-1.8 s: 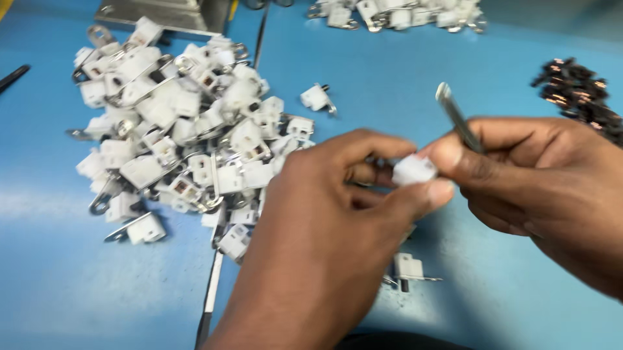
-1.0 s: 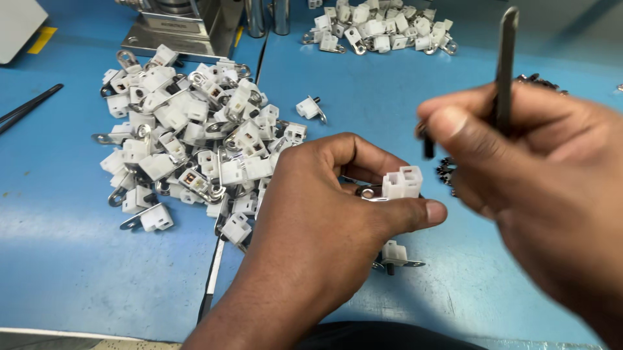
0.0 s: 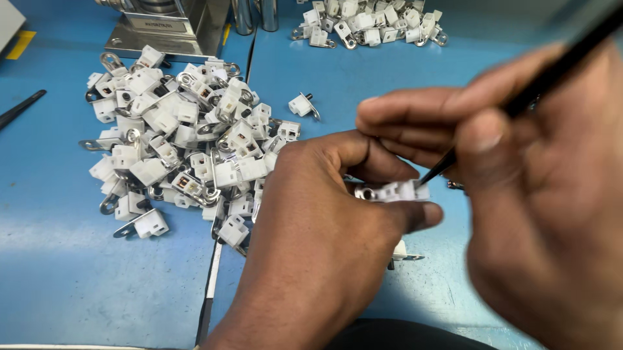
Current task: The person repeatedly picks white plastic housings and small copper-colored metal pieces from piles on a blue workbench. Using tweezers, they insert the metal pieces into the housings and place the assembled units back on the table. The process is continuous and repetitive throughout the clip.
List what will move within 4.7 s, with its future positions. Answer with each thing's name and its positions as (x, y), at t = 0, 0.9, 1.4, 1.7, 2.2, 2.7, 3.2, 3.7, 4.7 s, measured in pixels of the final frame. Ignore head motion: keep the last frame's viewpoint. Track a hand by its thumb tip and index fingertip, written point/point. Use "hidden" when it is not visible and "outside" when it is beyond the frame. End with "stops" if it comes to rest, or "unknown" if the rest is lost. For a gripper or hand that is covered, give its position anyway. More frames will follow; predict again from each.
black metal tweezers: (526, 95) (452, 161) (437, 175) (434, 159) (465, 139) (519, 80) (488, 132) (498, 130) (481, 84)
white plastic housing with metal tab: hidden hidden (381, 162) (390, 157) (391, 168) (409, 158) (399, 159) (397, 170) (376, 197)
small black and copper insert: hidden hidden hidden hidden hidden (450, 117) (408, 151) hidden hidden
left hand: (432, 208)/(406, 201) (284, 96)/(256, 66) (407, 162)/(397, 172) (390, 162)/(383, 170) (404, 176)/(396, 176) (427, 167)/(413, 168) (419, 164)/(416, 164) (415, 181)/(405, 175) (431, 189)/(410, 230)
right hand: (464, 69)/(442, 69) (369, 40)/(389, 35) (394, 187)/(391, 152) (395, 177)/(399, 162) (440, 157)/(439, 146) (453, 103)/(448, 104) (445, 122)/(430, 117) (490, 118)/(465, 125) (437, 115)/(434, 111)

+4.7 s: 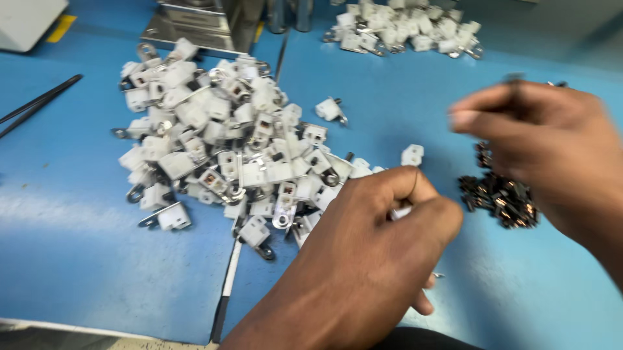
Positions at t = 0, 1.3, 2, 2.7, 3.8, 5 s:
black metal tweezers: (516, 102) (617, 271) (545, 246) (564, 225) (578, 247) (570, 151)
white plastic housing with metal tab: (400, 211) (455, 207) (415, 206) (406, 190) (431, 209) (446, 198)
small black and copper insert: hidden hidden (521, 205) (509, 174) (499, 233) (454, 194)
left hand: (460, 210)/(432, 249) (513, 220)/(499, 216) (505, 211)/(500, 205) (503, 185)/(498, 185) (467, 232)/(449, 201) (487, 221)/(449, 167)
right hand: (465, 130)/(462, 125) (586, 218)/(559, 216) (554, 195)/(521, 201) (547, 173)/(511, 170) (508, 229)/(511, 225) outside/(605, 75)

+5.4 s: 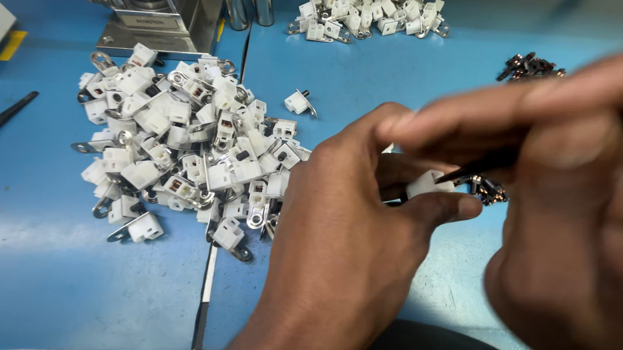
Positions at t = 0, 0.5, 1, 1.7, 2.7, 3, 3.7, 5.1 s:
black metal tweezers: (496, 159) (373, 17) (441, 78) (542, 182) (551, 117) (521, 144) (488, 123) (375, 19)
white plastic housing with metal tab: (429, 187) (353, 20) hidden hidden hidden hidden hidden hidden
white plastic housing with metal tab: hidden hidden (361, 101) (429, 215) (425, 199) (439, 207) (422, 173) (335, 34)
small black and copper insert: (459, 202) (459, 202) (459, 202) hidden (434, 192) (449, 202) hidden hidden
left hand: (459, 199)/(439, 147) (274, 120)/(242, 103) (386, 110)/(378, 90) (470, 239)/(409, 241) (456, 227)/(414, 227) (484, 229)/(435, 225) (448, 189)/(427, 181) (309, 96)/(269, 70)
right hand: (523, 119)/(436, 109) (342, 37)/(352, 34) (401, 91)/(397, 96) (486, 150)/(472, 155) (586, 79)/(561, 65) (564, 47)/(463, 77) (513, 41)/(437, 80) (350, 53)/(360, 56)

